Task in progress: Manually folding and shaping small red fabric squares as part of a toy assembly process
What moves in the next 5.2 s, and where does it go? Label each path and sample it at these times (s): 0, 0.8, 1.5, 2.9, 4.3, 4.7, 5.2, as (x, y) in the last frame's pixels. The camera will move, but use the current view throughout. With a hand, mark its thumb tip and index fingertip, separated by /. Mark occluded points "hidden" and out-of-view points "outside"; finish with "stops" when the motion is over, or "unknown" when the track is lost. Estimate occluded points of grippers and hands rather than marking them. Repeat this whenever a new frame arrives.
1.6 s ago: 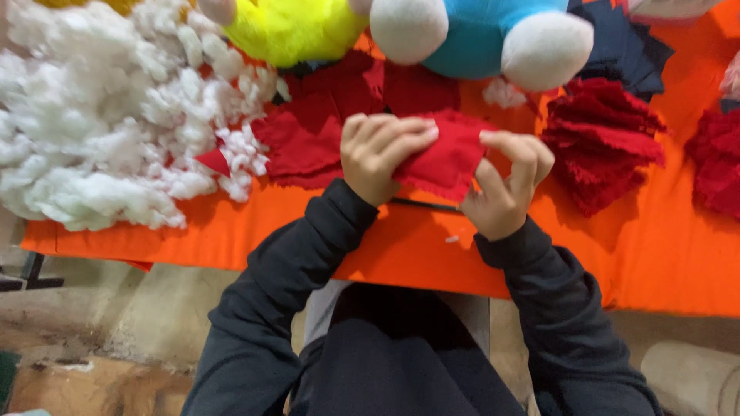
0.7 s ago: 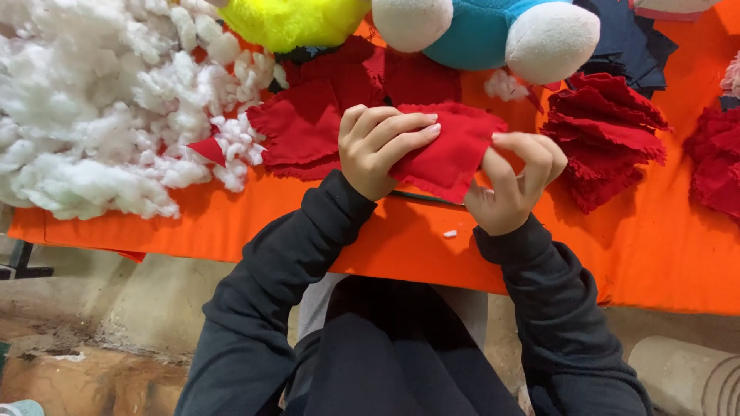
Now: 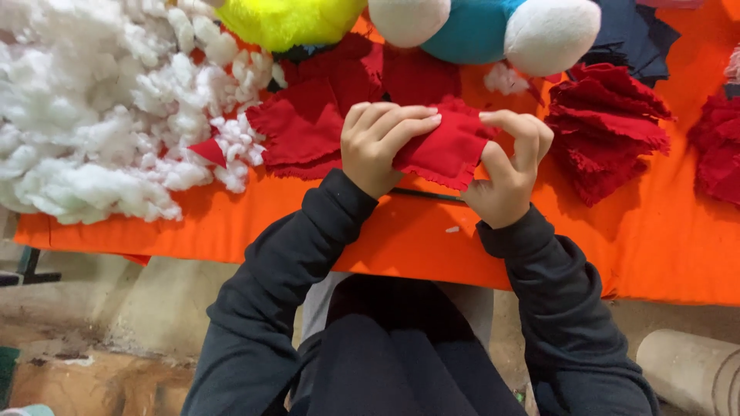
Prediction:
red stitched fabric square pouch: (442, 144) (442, 128) (451, 118) (443, 120) (450, 132) (455, 136) (426, 119)
left hand: (433, 138)/(437, 118) (441, 127)/(433, 115) (441, 125)/(440, 117) (446, 128)/(434, 119) (439, 130)/(435, 126) (433, 139)/(438, 128) (402, 113)/(402, 110)
right hand: (455, 139)/(473, 152) (450, 133)/(452, 113) (453, 133)/(459, 116) (448, 136)/(449, 123) (456, 135)/(456, 127) (462, 132)/(460, 127) (455, 152)/(475, 108)

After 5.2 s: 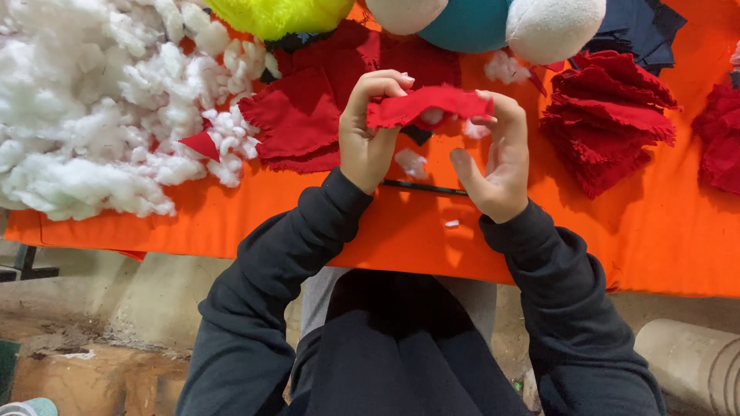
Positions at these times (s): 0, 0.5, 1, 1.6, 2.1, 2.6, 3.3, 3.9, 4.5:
red stitched fabric square pouch: (429, 109) (447, 111) (442, 114) (431, 94) (431, 101) (428, 97) (429, 96) (451, 90) (475, 72)
left hand: (404, 102)/(403, 99) (406, 119)/(423, 114) (427, 107)/(416, 78) (421, 114)/(416, 127) (439, 128)/(423, 133) (439, 120)/(435, 128) (444, 133)/(426, 135) (435, 109)/(426, 115) (424, 99)/(426, 92)
right hand: (459, 143)/(480, 96) (472, 118)/(475, 112) (463, 124)/(491, 115) (454, 120)/(462, 112) (453, 126)/(447, 130) (452, 126)/(473, 109) (448, 132)/(479, 103) (457, 122)/(460, 109) (482, 108)/(482, 97)

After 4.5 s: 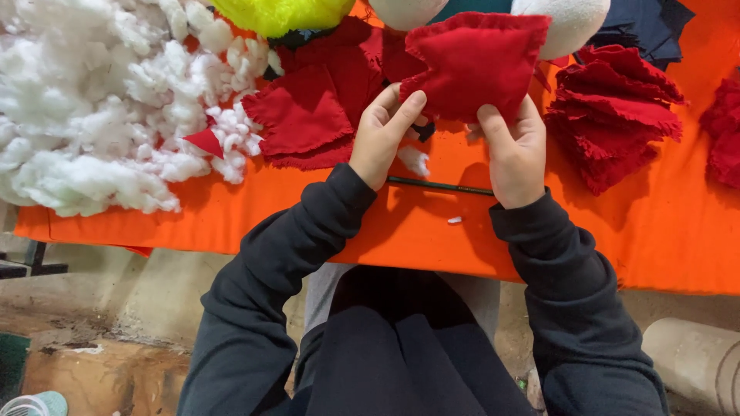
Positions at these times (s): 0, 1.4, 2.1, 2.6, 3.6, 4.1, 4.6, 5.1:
red stitched fabric square pouch: (475, 67) (460, 75) (456, 101) (449, 127) (452, 123) (432, 120) (441, 125) (448, 87)
left hand: (424, 95)/(427, 88) (434, 108)/(425, 92) (447, 121)/(434, 64) (444, 131)/(443, 114) (448, 122)/(444, 127) (435, 126)/(422, 119) (440, 128)/(423, 123) (441, 116)/(435, 114)
right hand: (482, 104)/(482, 93) (485, 102)/(483, 89) (464, 118)/(472, 115) (453, 140)/(477, 109) (481, 116)/(469, 119) (493, 118)/(487, 87) (455, 125)/(469, 105) (460, 126)/(470, 102)

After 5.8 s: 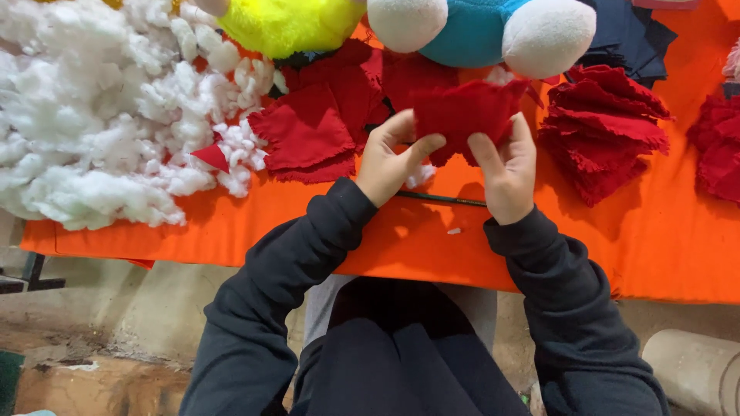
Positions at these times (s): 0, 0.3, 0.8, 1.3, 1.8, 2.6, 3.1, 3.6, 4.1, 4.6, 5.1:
red stitched fabric square pouch: (466, 118) (462, 118) (455, 124) (457, 135) (448, 136) (443, 135) (443, 138) (441, 138) (443, 142) (442, 140) (439, 134)
left hand: (446, 146)/(436, 131) (440, 134)/(436, 125) (436, 126)/(440, 127) (449, 142)/(438, 131) (449, 156)/(443, 124) (445, 156)/(441, 128) (436, 183)/(450, 137) (436, 142)/(441, 125) (440, 143)/(448, 127) (440, 145)/(444, 126) (438, 131)/(436, 133)
right hand: (474, 133)/(480, 120) (466, 137)/(473, 124) (453, 142)/(459, 119) (457, 140)/(468, 119) (459, 146)/(462, 136) (462, 142)/(472, 134) (471, 134)/(475, 128) (459, 138)/(465, 138) (448, 143)/(460, 143) (447, 143)/(464, 139) (447, 138)/(472, 125)

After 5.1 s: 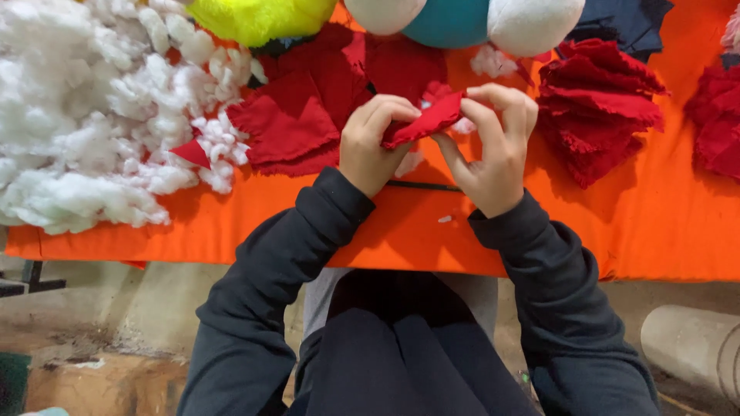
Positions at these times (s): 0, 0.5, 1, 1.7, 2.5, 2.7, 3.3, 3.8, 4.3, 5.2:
red stitched fabric square pouch: (423, 120) (430, 120) (424, 120) (427, 126) (432, 129) (434, 129) (439, 131) (407, 85) (440, 121) (426, 137)
left hand: (422, 117)/(420, 118) (426, 123)/(426, 114) (425, 127)/(424, 114) (420, 117)/(429, 110) (428, 131)/(429, 114) (424, 129)/(429, 118) (432, 129)/(431, 120) (412, 94)/(402, 95) (438, 129)/(430, 113) (419, 142)/(424, 123)
right hand: (432, 124)/(457, 109) (444, 123)/(457, 115) (446, 123)/(460, 122) (454, 118)/(460, 125) (444, 125)/(457, 124) (438, 127)/(455, 125) (440, 129)/(459, 132) (450, 127)/(507, 70) (442, 122)/(451, 110) (436, 126)/(460, 142)

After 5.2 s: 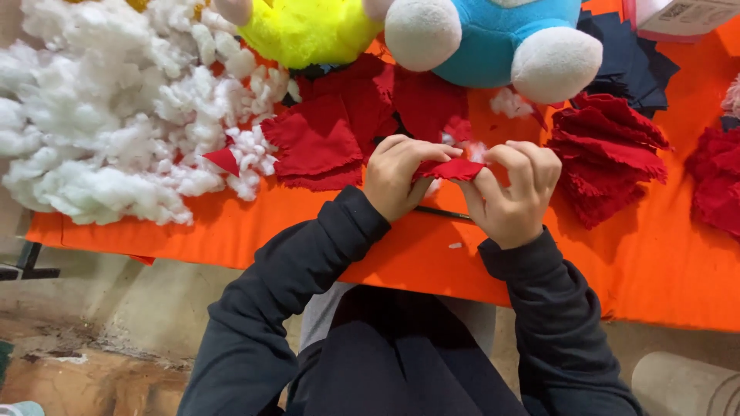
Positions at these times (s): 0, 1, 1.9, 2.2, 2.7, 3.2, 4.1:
red stitched fabric square pouch: (447, 170) (459, 166) (466, 146) (457, 154) (452, 160) (464, 151) (452, 163)
left hand: (442, 174)/(447, 157) (457, 167)/(459, 149) (455, 155)/(450, 148) (459, 162)/(457, 142) (451, 151)/(452, 142) (458, 161)/(451, 140) (455, 168)/(450, 160)
right hand: (457, 160)/(478, 177) (456, 167)/(483, 172) (467, 157)/(473, 142) (463, 157)/(470, 153) (477, 152)/(478, 151) (472, 156)/(476, 148) (470, 164)/(477, 166)

